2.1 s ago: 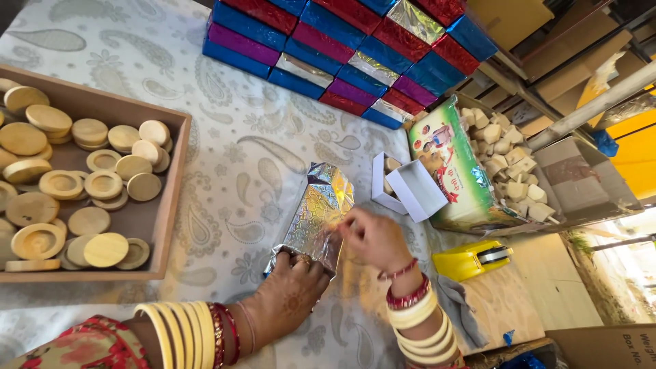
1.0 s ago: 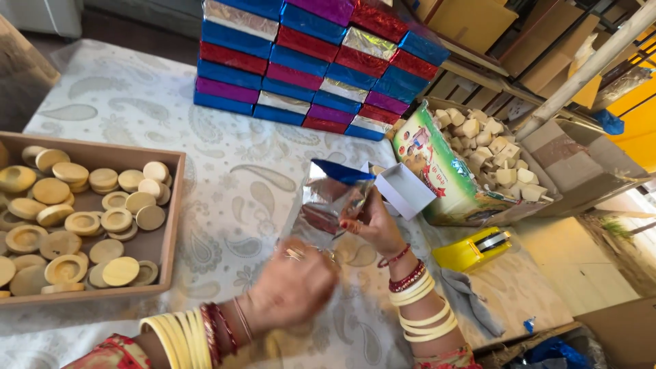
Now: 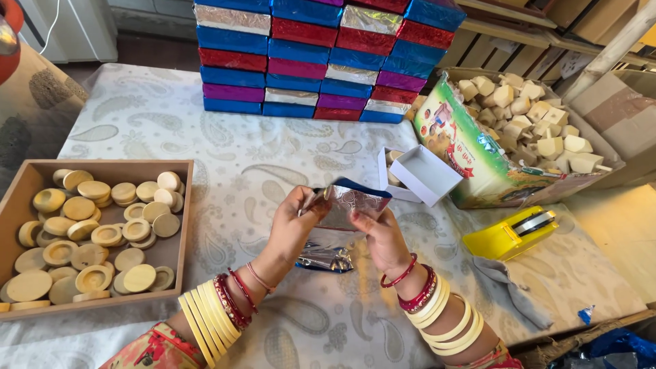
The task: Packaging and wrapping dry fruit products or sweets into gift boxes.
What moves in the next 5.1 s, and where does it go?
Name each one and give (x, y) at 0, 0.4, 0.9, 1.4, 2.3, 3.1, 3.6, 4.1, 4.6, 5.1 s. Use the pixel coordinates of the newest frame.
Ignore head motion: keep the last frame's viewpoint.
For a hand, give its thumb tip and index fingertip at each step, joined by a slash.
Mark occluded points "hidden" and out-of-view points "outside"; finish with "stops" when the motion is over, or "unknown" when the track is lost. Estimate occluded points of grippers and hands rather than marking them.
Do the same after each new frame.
silver foil-wrapped box: (334, 223) (337, 227) (336, 227) (336, 226) (333, 240) (332, 239) (335, 239) (332, 239) (331, 237) (330, 246)
left hand: (324, 209)/(320, 204) (327, 211)/(321, 197) (335, 216)/(320, 192) (333, 216)/(326, 195) (343, 216)/(359, 190) (307, 216)/(315, 198) (323, 230)/(331, 217) (328, 231)/(328, 217) (331, 227)/(329, 209) (329, 218)/(331, 214)
right hand: (355, 216)/(352, 207) (353, 214)/(351, 205) (370, 208)/(377, 197) (397, 195)/(392, 183) (349, 229)/(341, 208) (347, 237)/(342, 227) (348, 236)/(341, 223) (348, 232)/(344, 224) (354, 241)/(349, 207) (343, 243)/(346, 214)

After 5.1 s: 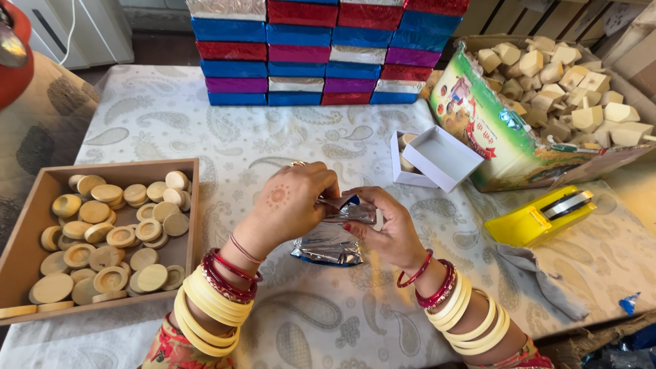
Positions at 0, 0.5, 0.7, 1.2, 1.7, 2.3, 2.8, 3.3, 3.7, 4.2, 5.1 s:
silver foil-wrapped box: (332, 231) (334, 238) (333, 235) (334, 232) (332, 226) (332, 225) (321, 198) (314, 188) (320, 185) stops
left hand: (328, 201)/(330, 197) (329, 223)/(332, 210) (327, 219)/(329, 214) (330, 227)/(321, 217) (331, 218)/(330, 180) (329, 220)/(330, 183) (322, 191)/(311, 167) (312, 179)/(294, 156) (318, 177)/(298, 161) (322, 176)/(299, 164) (325, 179)/(302, 164)
right hand: (346, 227)/(348, 197) (352, 225)/(350, 208) (356, 226)/(356, 220) (355, 224)/(352, 224) (355, 234)/(353, 225) (348, 222)/(352, 179) (432, 165)/(447, 135) (523, 149)/(538, 130) (572, 200)/(578, 207) (544, 215)/(546, 220) (532, 213)/(560, 220)

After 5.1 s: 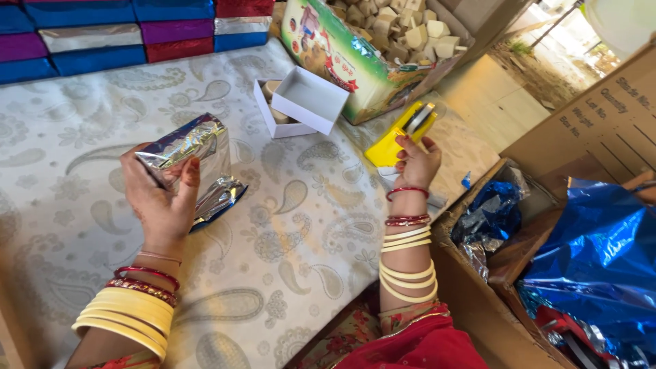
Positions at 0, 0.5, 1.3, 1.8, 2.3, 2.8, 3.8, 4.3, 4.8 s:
silver foil-wrapped box: (195, 171) (200, 165) (194, 167) (194, 174) (195, 169) (194, 168) (252, 171) (239, 171) (253, 179)
left hand: (196, 159)/(155, 149) (199, 161)/(160, 149) (186, 162)/(145, 150) (191, 163)/(151, 147) (193, 163)/(154, 150) (182, 162)/(155, 152) (256, 189)/(232, 143) (224, 163)/(215, 139) (237, 167)/(217, 141)
right hand: (404, 136)/(423, 135) (398, 144)/(400, 144) (365, 140)/(370, 137) (210, 157)/(218, 129) (215, 152)/(228, 138) (213, 160)/(230, 134) (293, 173)/(281, 109) (262, 142)/(251, 86) (303, 176)/(278, 128)

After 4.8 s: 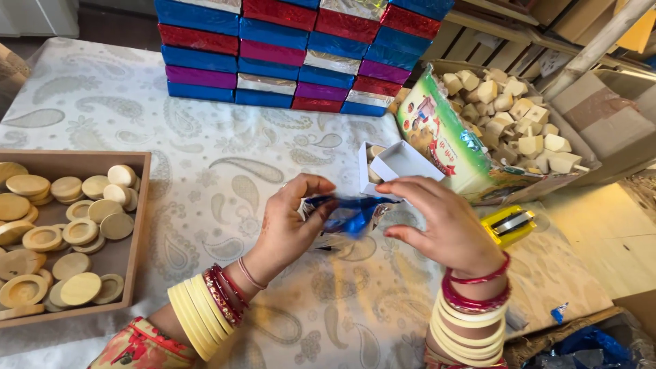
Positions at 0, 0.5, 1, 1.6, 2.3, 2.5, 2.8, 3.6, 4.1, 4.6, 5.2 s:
silver foil-wrapped box: (343, 220) (340, 223) (325, 222) (323, 220) (331, 218) (338, 221) (339, 222) (335, 226) (329, 232) (336, 223) (335, 226)
left hand: (333, 207)/(327, 183) (330, 198)/(321, 190) (319, 191)/(309, 175) (325, 200)/(311, 173) (326, 207)/(310, 167) (327, 211)/(315, 172) (329, 212)/(315, 171) (339, 213)/(321, 170) (322, 211)/(319, 167) (339, 225)/(306, 160) (337, 216)/(313, 170)
right hand: (384, 233)/(380, 188) (402, 204)/(391, 181) (360, 213)/(356, 197) (344, 233)/(341, 175) (349, 226)/(354, 181) (347, 223)/(350, 189) (345, 225)/(348, 192) (360, 222)/(372, 213) (345, 237)/(373, 213) (351, 226)/(354, 207) (380, 216)/(363, 197)

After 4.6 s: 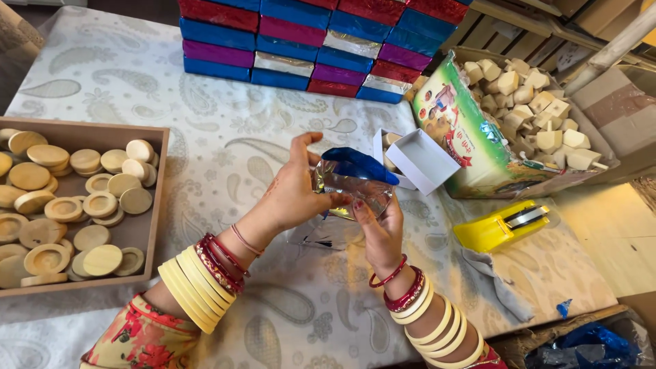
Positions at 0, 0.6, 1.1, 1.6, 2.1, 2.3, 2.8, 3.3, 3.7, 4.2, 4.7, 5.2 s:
silver foil-wrapped box: (346, 199) (346, 202) (339, 201) (344, 207) (331, 201) (332, 200) (339, 199) (344, 198) (339, 201) (341, 202) (337, 208) (334, 202)
left hand: (350, 200)/(319, 133) (349, 191)/(326, 144) (342, 194)/(328, 149) (336, 190)/(344, 141) (336, 160)/(337, 149) (317, 147)/(316, 134) (311, 180)/(320, 159) (335, 176)/(334, 162) (321, 157)/(324, 148) (316, 177)/(328, 158) (331, 201)/(344, 179) (341, 203)/(351, 187)
right hand: (361, 203)/(364, 184) (392, 193)/(375, 174) (377, 195)/(365, 188) (349, 215)/(335, 190) (345, 217)/(340, 195) (348, 214)/(341, 200) (355, 212)/(339, 195) (348, 211)/(336, 194) (352, 212)/(338, 194) (355, 213)/(340, 196) (354, 207)/(346, 190) (355, 204)/(347, 156)

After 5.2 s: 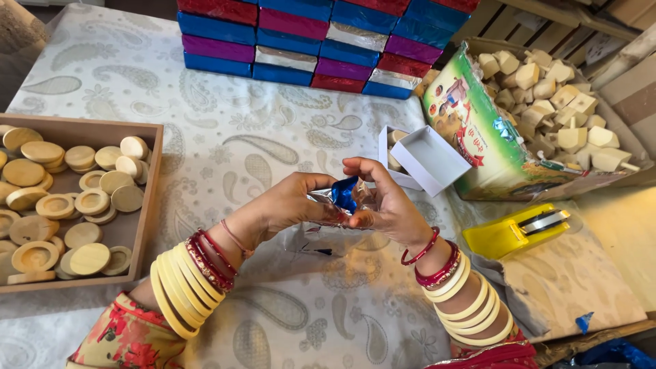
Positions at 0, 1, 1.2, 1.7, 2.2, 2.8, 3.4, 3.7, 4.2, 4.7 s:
left hand: (337, 218)/(349, 201) (336, 221)/(343, 201) (333, 223)/(339, 203) (336, 220)/(337, 193) (339, 213)/(345, 196) (323, 210)/(342, 194) (317, 176)/(334, 186) (337, 199)/(342, 195) (344, 218)/(340, 203) (345, 220)/(345, 203)
right hand: (350, 221)/(344, 167) (349, 184)/(352, 178) (390, 169)/(385, 154) (354, 226)/(345, 183) (342, 223)/(331, 191) (345, 208)/(333, 185) (351, 202)/(353, 194) (349, 201)/(343, 184) (352, 191)/(345, 175) (370, 210)/(361, 188)

